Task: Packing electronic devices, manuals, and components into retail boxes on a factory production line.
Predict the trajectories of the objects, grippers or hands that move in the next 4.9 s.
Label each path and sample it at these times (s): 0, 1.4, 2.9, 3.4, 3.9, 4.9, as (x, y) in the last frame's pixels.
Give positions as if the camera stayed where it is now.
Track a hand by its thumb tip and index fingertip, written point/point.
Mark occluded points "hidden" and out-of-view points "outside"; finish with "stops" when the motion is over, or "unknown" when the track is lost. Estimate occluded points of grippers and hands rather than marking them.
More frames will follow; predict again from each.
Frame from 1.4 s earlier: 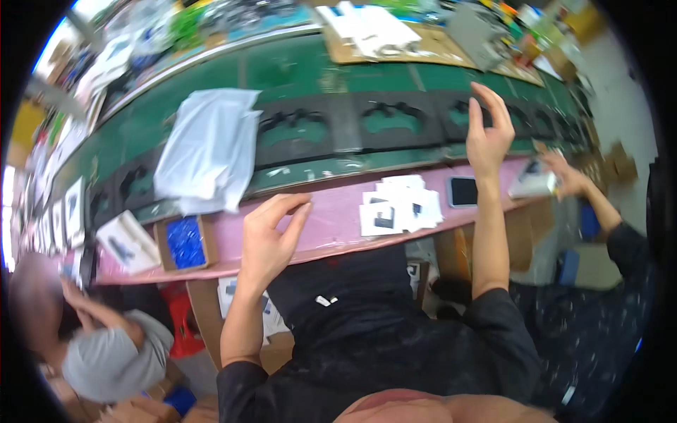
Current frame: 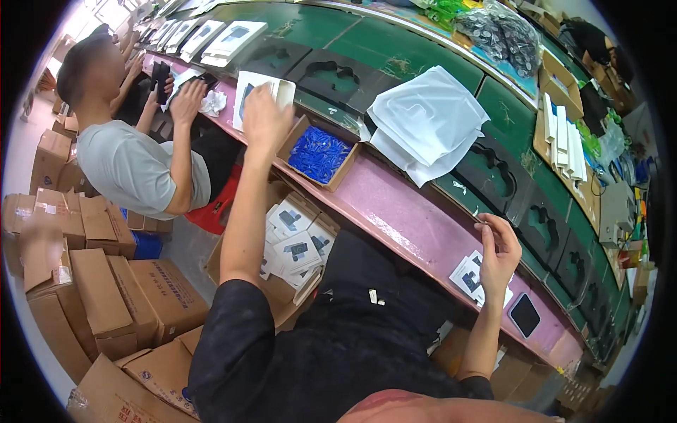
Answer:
white retail box: (261, 102) (492, 235) (455, 219) (447, 215) (472, 236) (440, 232)
device in frosted plastic bag: (428, 118) (428, 118) (465, 173) (476, 195) (473, 236) (447, 234)
left hand: (290, 105)/(269, 84) (409, 123)/(403, 148) (434, 182)/(436, 160) (438, 220)/(447, 197) (443, 242)/(464, 221) (407, 235)/(430, 216)
right hand: (485, 227)/(484, 217) (509, 253)/(519, 229) (467, 243)/(459, 216) (439, 245)/(460, 225) (474, 233)/(476, 223) (451, 236)/(458, 232)

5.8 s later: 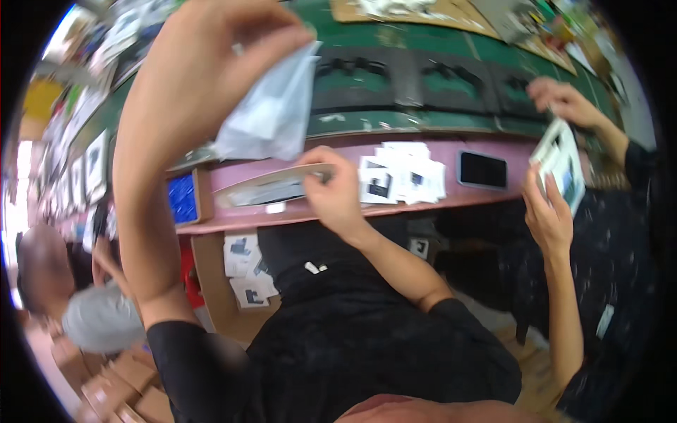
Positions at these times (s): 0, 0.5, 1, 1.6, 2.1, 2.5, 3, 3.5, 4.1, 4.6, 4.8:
white retail box: (270, 190) (292, 190) (309, 197) (289, 190) (293, 190) (304, 181) (303, 186) (297, 181) (289, 191) (278, 188) (274, 191)
device in frosted plastic bag: (267, 194) (289, 194) (307, 201) (285, 195) (291, 193) (300, 183) (300, 185) (297, 182) (294, 191) (276, 188) (274, 191)
narrow white cardboard accessory sleeve: outside outside outside outside (243, 87) (163, 182) (204, 194) (233, 197) (261, 176) (191, 190) (184, 185)
left hand: (296, 42)/(287, 25) (237, 83)/(230, 87) outside outside (254, 92)/(250, 65) (209, 204)/(117, 173) (235, 211)/(200, 164) (230, 207)/(231, 179) (234, 197)/(212, 145) (223, 200)/(207, 172) (217, 195)/(198, 164)
right hand: (307, 176)/(302, 168) (328, 173)/(315, 166) (331, 185)/(319, 176) (326, 176)/(312, 168) (332, 172)/(320, 167) (336, 165)/(321, 157) (334, 169)/(317, 160) (327, 170)/(310, 161) (317, 173)/(304, 163) (306, 170)/(290, 163) (302, 174)/(287, 163)

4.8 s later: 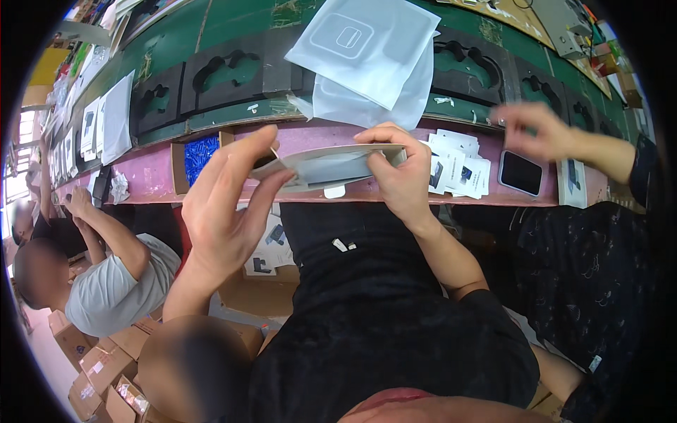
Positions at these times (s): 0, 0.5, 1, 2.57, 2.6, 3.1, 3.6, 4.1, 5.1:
white retail box: (338, 169) (312, 177) (307, 185) hidden hidden hidden (285, 180) (296, 190) (273, 181)
device in frosted plastic bag: (338, 169) (312, 175) (309, 187) hidden hidden hidden (300, 174) (294, 176) (283, 179)
narrow white cardboard accessory sleeve: (271, 166) (270, 187) (239, 214) hidden hidden hidden (256, 181) (251, 181) (242, 182)
small white instruction manual: hidden hidden hidden hidden hidden (458, 175) (266, 196) (296, 191) hidden
left hand: (282, 172)/(272, 133) (281, 193)/(266, 164) (264, 219)/(226, 202) (415, 171)/(422, 158) (415, 171)/(423, 156) (463, 151)/(460, 135) (226, 210)/(221, 198) (261, 214)/(269, 185) (199, 198)/(196, 161)
right hand: (373, 154)/(358, 140) (337, 189)/(340, 173) (347, 198)/(349, 189) (312, 176)/(320, 158) (312, 175)/(320, 157) (312, 174)/(323, 150) (323, 181)/(321, 170) (312, 213)/(327, 190) (309, 196)/(298, 173)

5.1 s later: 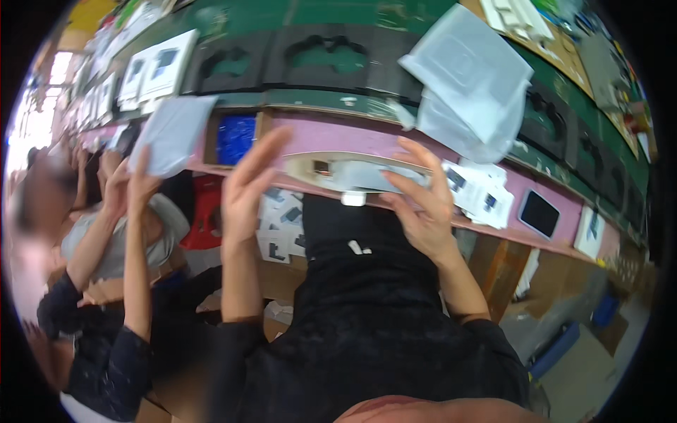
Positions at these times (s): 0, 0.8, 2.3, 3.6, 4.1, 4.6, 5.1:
white retail box: (354, 176) (356, 165) (341, 152) (324, 159) (317, 157) (312, 158) (307, 158)
device in frosted plastic bag: (365, 176) (363, 168) (344, 158) hidden hidden hidden hidden
narrow white cardboard accessory sleeve: (322, 167) (324, 153) (312, 152) hidden hidden hidden hidden
left hand: (273, 172)/(276, 132) (297, 152)/(307, 132) (277, 143)/(292, 122) (310, 160)/(316, 139) (289, 162)/(298, 146) (280, 171)/(286, 151) (269, 166)/(275, 151)
right hand: (384, 198)/(384, 174) (418, 167)/(403, 137) (384, 150)/(391, 151) (362, 163)/(355, 143) (361, 159)/(347, 140) (359, 161)/(341, 143) (356, 158)/(341, 141)

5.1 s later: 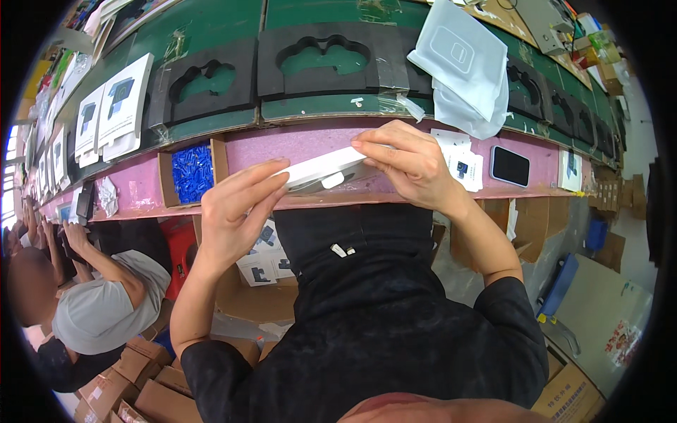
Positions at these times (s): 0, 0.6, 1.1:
left hand: (278, 191)/(283, 173) (281, 197)/(279, 181) (297, 186)/(299, 170)
right hand: (372, 159)/(358, 145) (364, 162)/(352, 149) (354, 165)/(348, 152)

